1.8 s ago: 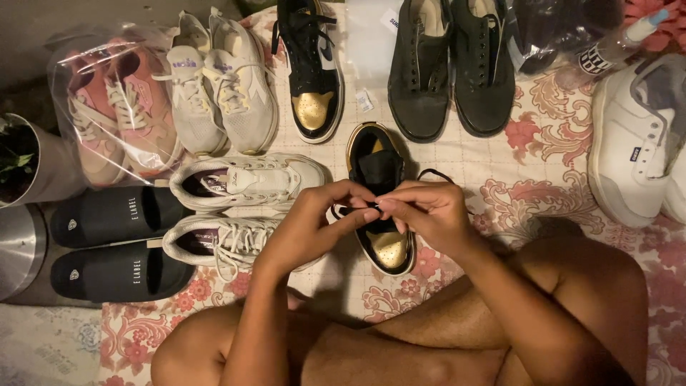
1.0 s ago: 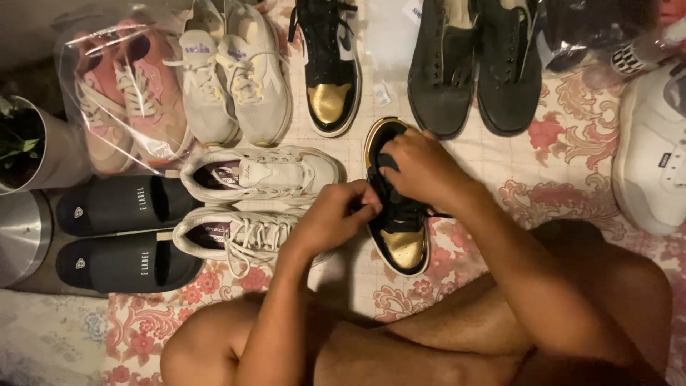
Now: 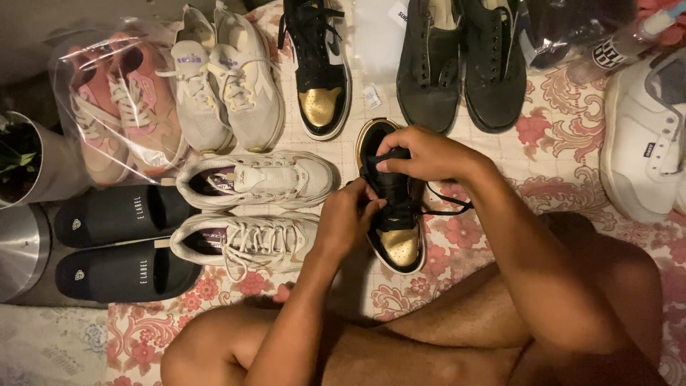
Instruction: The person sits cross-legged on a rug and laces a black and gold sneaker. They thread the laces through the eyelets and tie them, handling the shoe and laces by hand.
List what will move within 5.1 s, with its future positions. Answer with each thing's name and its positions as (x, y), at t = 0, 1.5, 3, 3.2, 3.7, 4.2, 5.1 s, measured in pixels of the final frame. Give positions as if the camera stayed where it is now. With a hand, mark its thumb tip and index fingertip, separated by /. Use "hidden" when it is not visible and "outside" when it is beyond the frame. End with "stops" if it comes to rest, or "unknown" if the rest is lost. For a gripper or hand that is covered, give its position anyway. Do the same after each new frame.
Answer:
black and gold sneaker: (390, 196) (389, 196) (373, 195) (382, 202) (385, 200) (383, 195) (385, 194)
black shoelace: (416, 204) (415, 203) (457, 194) (441, 189) (446, 185) (435, 194) (406, 199)
left hand: (380, 205)/(373, 203) (397, 196)/(394, 191) (430, 237)/(434, 218) (352, 200)/(374, 162) (360, 209)/(367, 181) (372, 205)/(369, 197) (375, 204)/(374, 201)
right hand: (384, 167)/(384, 163) (381, 167)/(378, 160) (489, 170)/(478, 173) (530, 156)/(516, 164) (560, 142)/(558, 140) (458, 180)/(449, 163) (405, 211)/(415, 209)

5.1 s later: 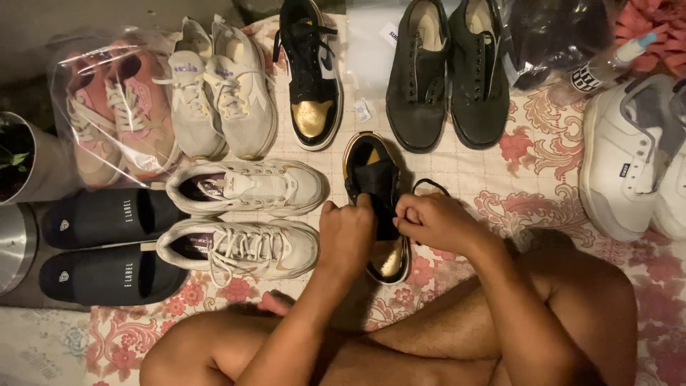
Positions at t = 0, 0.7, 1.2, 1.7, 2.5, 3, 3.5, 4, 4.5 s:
left hand: (369, 215)/(368, 213) (365, 230)/(365, 220) (372, 220)/(363, 217) (373, 216)/(364, 213) (367, 205)/(374, 184) (362, 203)/(367, 191) (365, 221)/(365, 194) (363, 215)/(361, 205) (356, 224)/(356, 201)
right hand: (398, 224)/(407, 222) (393, 217)/(391, 210) (392, 212)/(389, 209) (390, 212)/(390, 211) (390, 216)/(394, 215) (404, 217)/(413, 216) (416, 215)/(422, 212) (422, 219)/(425, 214) (417, 214)/(422, 208)

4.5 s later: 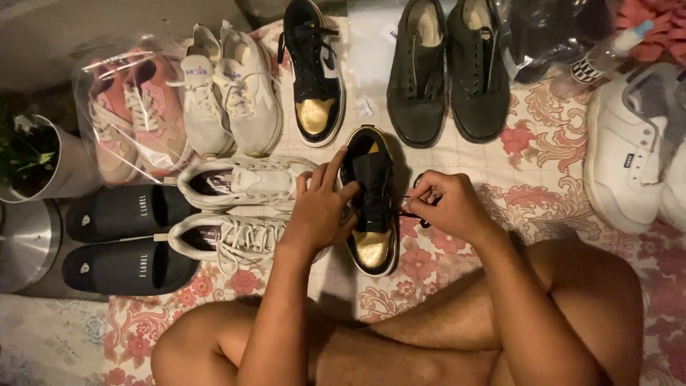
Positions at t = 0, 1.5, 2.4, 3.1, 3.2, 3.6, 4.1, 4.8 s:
black shoelace: (403, 206) (397, 188) (418, 196) (422, 195) (420, 195) (419, 194) (420, 195) (387, 197)
left hand: (352, 216)/(351, 193) (358, 216)/(354, 204) (370, 191)/(360, 195) (355, 198)/(357, 190) (355, 203)/(355, 192) (363, 201)/(358, 199) (366, 201)/(365, 199) (373, 193)/(372, 192)
right hand: (410, 205)/(416, 199) (373, 188)/(365, 155) (366, 205)/(373, 214) (364, 195)/(367, 193) (366, 194)/(368, 192) (371, 192)/(373, 194) (369, 193)/(370, 194) (382, 205)/(382, 200)

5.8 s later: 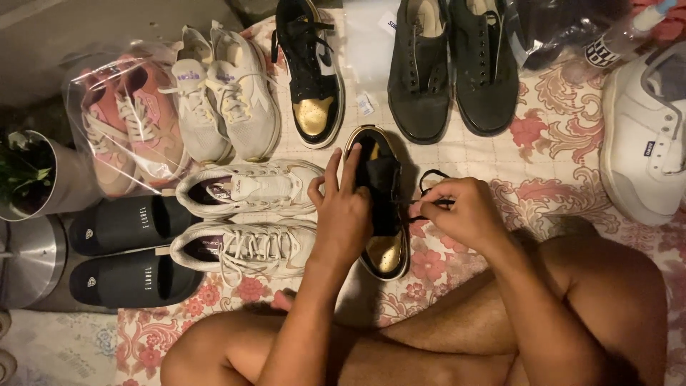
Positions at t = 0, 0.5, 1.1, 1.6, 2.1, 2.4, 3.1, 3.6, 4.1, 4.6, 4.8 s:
black and gold sneaker: (381, 202) (379, 201) (377, 200) (366, 204) (358, 212) (357, 224) (365, 217) (363, 222) (369, 216) stops
black shoelace: (415, 205) (419, 202) (404, 198) (404, 220) (404, 220) (404, 220) (398, 200) (395, 202) (397, 209) (411, 225) (414, 227)
left hand: (364, 202)/(363, 204) (359, 208)/(360, 192) (365, 198)/(362, 155) (357, 185)/(356, 155) (362, 218)/(351, 154) (364, 213)/(353, 159) (363, 256)/(343, 206) (349, 189)/(338, 158) (369, 178)/(365, 171) (362, 217)/(359, 170) (363, 215)/(363, 171)
right hand: (424, 210)/(421, 207) (434, 207)/(430, 201) (403, 199)/(402, 199) (382, 165)/(382, 145) (370, 173)/(373, 169) (374, 195)/(373, 187) (384, 201)/(396, 198) (388, 210)/(392, 206) (393, 212)/(399, 212) (416, 208)/(416, 211) (423, 209)/(424, 210)

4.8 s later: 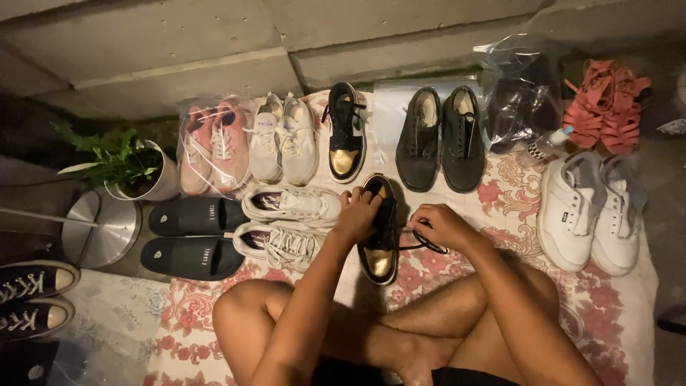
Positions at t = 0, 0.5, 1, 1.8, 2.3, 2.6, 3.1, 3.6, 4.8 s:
black shoelace: (407, 237) (400, 234) (411, 243) (398, 239) (391, 237) (392, 236) (399, 233) stops
left hand: (373, 231)/(378, 200) (365, 242)/(360, 239) (400, 262)/(399, 244) (343, 258)/(342, 263) (331, 263)/(328, 271) (327, 258)/(325, 258) (352, 236)/(345, 218) (392, 243)/(398, 244) (376, 238)/(383, 231)
right hand: (415, 227)/(415, 228) (416, 232)/(416, 234) (425, 275)/(428, 279) (418, 239)/(415, 239) (427, 229)/(425, 228) (425, 228)/(425, 227) (421, 228)/(418, 229) (408, 242)/(411, 215) (409, 238)/(409, 232)

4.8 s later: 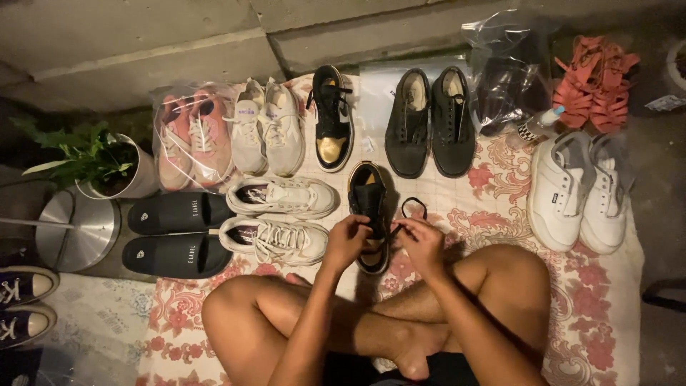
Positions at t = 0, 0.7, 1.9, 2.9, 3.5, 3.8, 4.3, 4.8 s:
black shoelace: (392, 223) (392, 219) (383, 215) (376, 220) (379, 222) (381, 220) (390, 220) (352, 216)
left hand: (365, 232)/(372, 224) (372, 218)/(377, 214) (353, 221)/(356, 223) (316, 235)/(318, 233) (319, 248)/(318, 243) (329, 217)/(330, 215) (356, 216)/(354, 215) (316, 220)/(319, 219)
right hand: (398, 230)/(398, 224) (389, 213)/(393, 209) (377, 212)/(381, 211) (406, 240)/(411, 234) (412, 226)/(410, 225) (409, 233)/(410, 233) (405, 231)/(406, 229) (392, 232)/(397, 233)

